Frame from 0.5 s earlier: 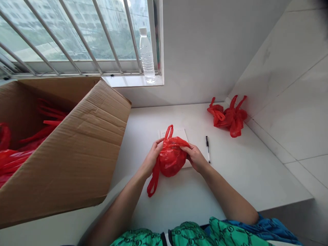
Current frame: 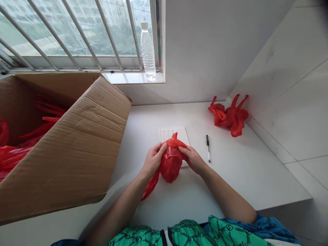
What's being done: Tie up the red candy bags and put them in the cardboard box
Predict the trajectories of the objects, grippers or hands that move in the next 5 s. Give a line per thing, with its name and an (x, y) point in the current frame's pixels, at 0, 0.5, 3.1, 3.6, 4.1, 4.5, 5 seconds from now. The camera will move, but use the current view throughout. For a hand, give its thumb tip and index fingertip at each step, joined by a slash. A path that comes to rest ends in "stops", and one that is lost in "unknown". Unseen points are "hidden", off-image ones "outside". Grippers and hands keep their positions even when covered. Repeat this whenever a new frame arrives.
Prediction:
red plastic candy bag: (218, 114) (218, 114) (218, 114) (218, 114) (214, 108) (189, 119) (172, 149)
left hand: (168, 144)/(170, 151) (167, 150)/(170, 155) unknown
right hand: (179, 146)/(172, 150) (180, 149)/(175, 146) (170, 149)/(168, 149) (198, 119)/(199, 112) (207, 117)/(208, 114) (205, 110)/(201, 108) (186, 137)/(190, 139)

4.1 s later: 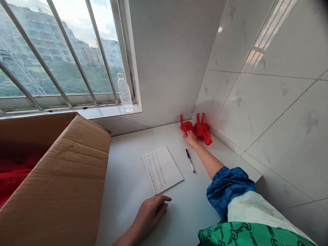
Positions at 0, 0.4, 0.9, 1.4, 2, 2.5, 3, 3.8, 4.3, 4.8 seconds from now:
red plastic candy bag: (187, 128) (171, 139) (168, 156) (170, 158) (167, 161) (170, 156) (175, 152) (174, 159) (171, 160) (168, 156)
left hand: (166, 205)/(171, 203) (166, 201)/(171, 199) (156, 160)/(158, 158) (157, 162)/(158, 163) (159, 164)/(160, 160) (152, 162)/(154, 157) (145, 159)/(145, 161) (157, 183)/(159, 187) (162, 169)/(162, 168) (155, 171)/(157, 161)
right hand: (185, 135)/(185, 133) (181, 131)/(178, 130) (173, 156)/(176, 157) (171, 158)/(170, 159) (168, 161)/(168, 157) (176, 156)/(175, 151) (187, 145)/(186, 148) (168, 161)/(171, 162) (167, 164)/(168, 166) (173, 162)/(170, 154)

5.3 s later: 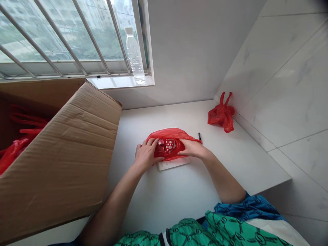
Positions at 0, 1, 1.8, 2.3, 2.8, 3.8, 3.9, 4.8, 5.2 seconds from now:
left hand: (162, 157)/(159, 139) (162, 154)/(158, 141) (164, 152)/(162, 144) (158, 149)/(157, 144) (158, 147)/(159, 141) (162, 151)/(161, 140) (162, 151)/(161, 141) (161, 151)/(161, 147) (163, 154)/(161, 148)
right hand: (179, 153)/(175, 145) (177, 138)/(177, 136) (169, 146)/(171, 148) (175, 139)/(176, 142) (172, 142)/(171, 138) (167, 147)/(169, 152) (166, 148)/(168, 153) (178, 149)/(173, 146) (176, 140)/(176, 147)

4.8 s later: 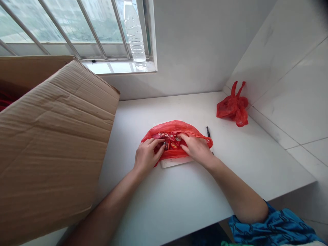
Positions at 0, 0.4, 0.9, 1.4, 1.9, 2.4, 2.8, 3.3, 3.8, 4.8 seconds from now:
red plastic candy bag: (173, 140) (174, 140) (176, 140) (179, 136) (174, 124) (177, 137) (176, 137) (175, 138) (175, 136) (172, 135)
left hand: (164, 145)/(165, 141) (166, 149)/(164, 141) (154, 152)/(150, 140) (153, 148)/(150, 145) (150, 92)/(133, 70) (176, 113)/(174, 115) (176, 111)/(169, 110) (166, 106)/(163, 111) (175, 117)/(168, 117) (147, 113)/(140, 112)
right hand: (183, 144)/(178, 140) (182, 134)/(182, 141) (220, 131)/(215, 127) (219, 125)/(221, 127) (221, 69)/(215, 69) (176, 92)/(173, 94) (170, 101)/(176, 105) (172, 108)/(166, 108) (177, 102)/(172, 111) (202, 149)/(206, 152)

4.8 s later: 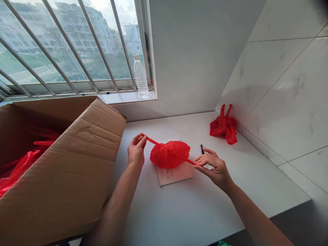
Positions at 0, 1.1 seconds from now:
left hand: (149, 136)/(144, 134) (166, 151)/(168, 143)
right hand: (194, 166)/(198, 169) (168, 154)/(168, 142)

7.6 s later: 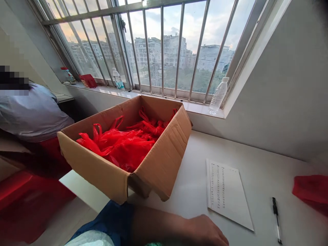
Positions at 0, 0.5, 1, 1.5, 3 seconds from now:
red plastic candy bag: (313, 191) (313, 191) (274, 183) (241, 176) (230, 186)
left hand: outside outside outside (219, 175)/(220, 177) (226, 175)/(221, 168)

